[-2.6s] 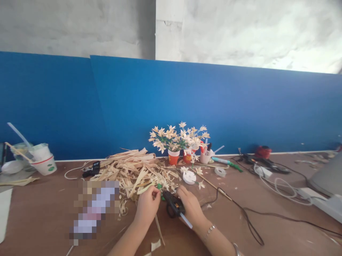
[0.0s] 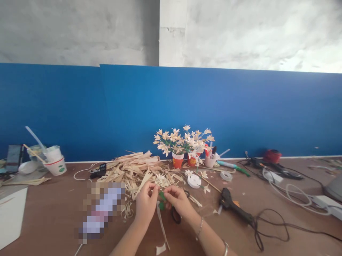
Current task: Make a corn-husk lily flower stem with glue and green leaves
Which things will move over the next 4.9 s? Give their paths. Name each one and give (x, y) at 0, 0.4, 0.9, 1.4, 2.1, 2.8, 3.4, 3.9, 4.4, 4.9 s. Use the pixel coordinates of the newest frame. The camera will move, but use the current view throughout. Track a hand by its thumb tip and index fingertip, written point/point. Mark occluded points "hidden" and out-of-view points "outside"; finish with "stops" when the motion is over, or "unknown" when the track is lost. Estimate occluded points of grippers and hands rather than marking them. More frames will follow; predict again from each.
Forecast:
left hand: (157, 186)/(157, 189) (160, 190)/(161, 193) (159, 190)/(161, 193) (160, 192)/(162, 196) (162, 193)/(163, 198) (162, 194)/(165, 198) (158, 194)/(161, 197) (159, 197)/(162, 200) (160, 198)/(162, 200) (159, 194)/(161, 197)
right hand: (163, 193)/(164, 195) (165, 193)/(167, 193) (167, 198)/(163, 196) (165, 189)/(168, 194) (166, 189)/(167, 194) (166, 188)/(166, 193) (168, 193)/(164, 193) (167, 194)/(165, 194) (167, 195)/(164, 196) (170, 195)/(163, 187)

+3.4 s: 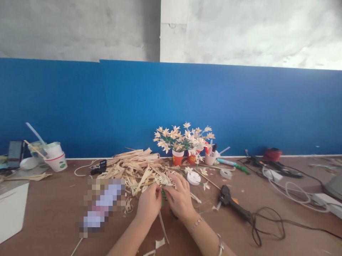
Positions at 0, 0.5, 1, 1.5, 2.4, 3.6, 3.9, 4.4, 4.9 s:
corn-husk lily on wire stem with green wrap: (163, 191) (163, 190) (163, 190) (163, 190) (166, 188) (167, 167) (167, 169) (169, 171) (164, 173)
left hand: (158, 191)/(160, 193) (159, 193)/(161, 196) (160, 194)/(162, 196) (158, 190)/(160, 194) (166, 186)/(164, 193) (163, 166)/(165, 164) (167, 165)/(166, 165) (170, 165)/(166, 170) (163, 166)/(164, 170)
right hand: (168, 190)/(164, 189) (167, 190)/(164, 190) (167, 191)/(164, 192) (170, 191)/(163, 183) (167, 187)/(167, 189) (166, 162)/(167, 165) (168, 163)/(169, 166) (168, 167)/(168, 167) (175, 167)/(173, 162)

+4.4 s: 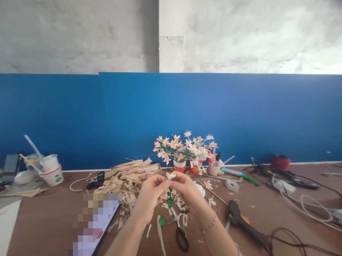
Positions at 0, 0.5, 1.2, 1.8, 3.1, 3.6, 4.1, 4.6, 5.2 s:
left hand: (171, 179)/(166, 185) (164, 180)/(164, 184) (168, 179)/(169, 183) (165, 181)/(166, 185) (163, 185)/(166, 186) (160, 186)/(168, 178) (167, 181)/(169, 182) (169, 187)/(172, 184) (165, 185)/(169, 189)
right hand: (168, 182)/(169, 181) (176, 181)/(174, 176) (165, 188)/(171, 191) (169, 193)/(168, 189) (175, 188)/(166, 176) (175, 184)/(171, 185) (172, 182)/(169, 183) (172, 191)/(171, 193) (174, 193)/(170, 189)

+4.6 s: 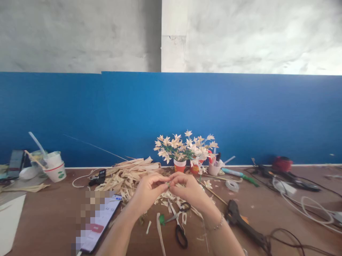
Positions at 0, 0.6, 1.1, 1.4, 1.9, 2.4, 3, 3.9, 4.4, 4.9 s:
left hand: (169, 186)/(172, 182) (166, 183)/(169, 187) (166, 185)/(165, 186) (167, 187)/(168, 188) (166, 187)/(166, 191) (166, 189)/(167, 191) (168, 188)/(166, 188) (165, 184)/(166, 185) (167, 179)/(166, 182) (165, 182)/(165, 185)
right hand: (172, 189)/(171, 191) (174, 191)/(170, 187) (174, 190)/(171, 189) (171, 193)/(171, 192) (170, 195)/(170, 197) (169, 191)/(168, 192) (168, 191)/(168, 194) (170, 187)/(170, 187) (172, 180)/(169, 178) (168, 187)/(167, 189)

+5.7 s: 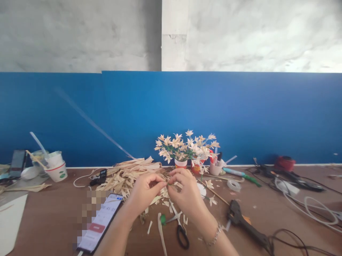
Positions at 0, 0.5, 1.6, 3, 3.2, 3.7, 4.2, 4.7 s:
corn-husk lily on wire stem with green wrap: (167, 183) (166, 186) (165, 187) (166, 189) stops
left hand: (165, 183)/(166, 187) (163, 186)/(164, 188) (162, 186)/(167, 188) (164, 191)/(167, 192) stops
right hand: (171, 186)/(170, 187) (170, 192)/(170, 193) (169, 190)/(167, 192) (168, 192)/(169, 194) (167, 193)/(169, 196) (166, 197)/(168, 201) (167, 194)/(168, 195) (168, 192)/(167, 196)

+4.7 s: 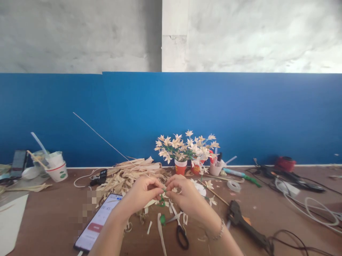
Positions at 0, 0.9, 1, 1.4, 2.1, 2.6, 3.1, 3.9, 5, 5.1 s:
corn-husk lily on wire stem with green wrap: (165, 190) (164, 191) (164, 191) (163, 191) (163, 187) (163, 188) (162, 190) (162, 188) (162, 192) (159, 196)
left hand: (164, 191)/(166, 193) (163, 192)/(166, 193) (162, 193)/(165, 191) (162, 193)/(165, 191) (161, 188)/(164, 189) (162, 186)/(163, 190) (161, 191)/(164, 193) (162, 189)/(161, 186) (164, 193)/(159, 195) (162, 199)/(157, 199)
right hand: (167, 192)/(167, 197) (166, 194)/(166, 197) (166, 194)/(165, 198) (165, 196)/(165, 201) (165, 190)/(166, 197) (165, 193)/(166, 191) (164, 196)/(166, 199) (165, 190)/(165, 195) (166, 180)/(160, 175) (160, 188)/(154, 181)

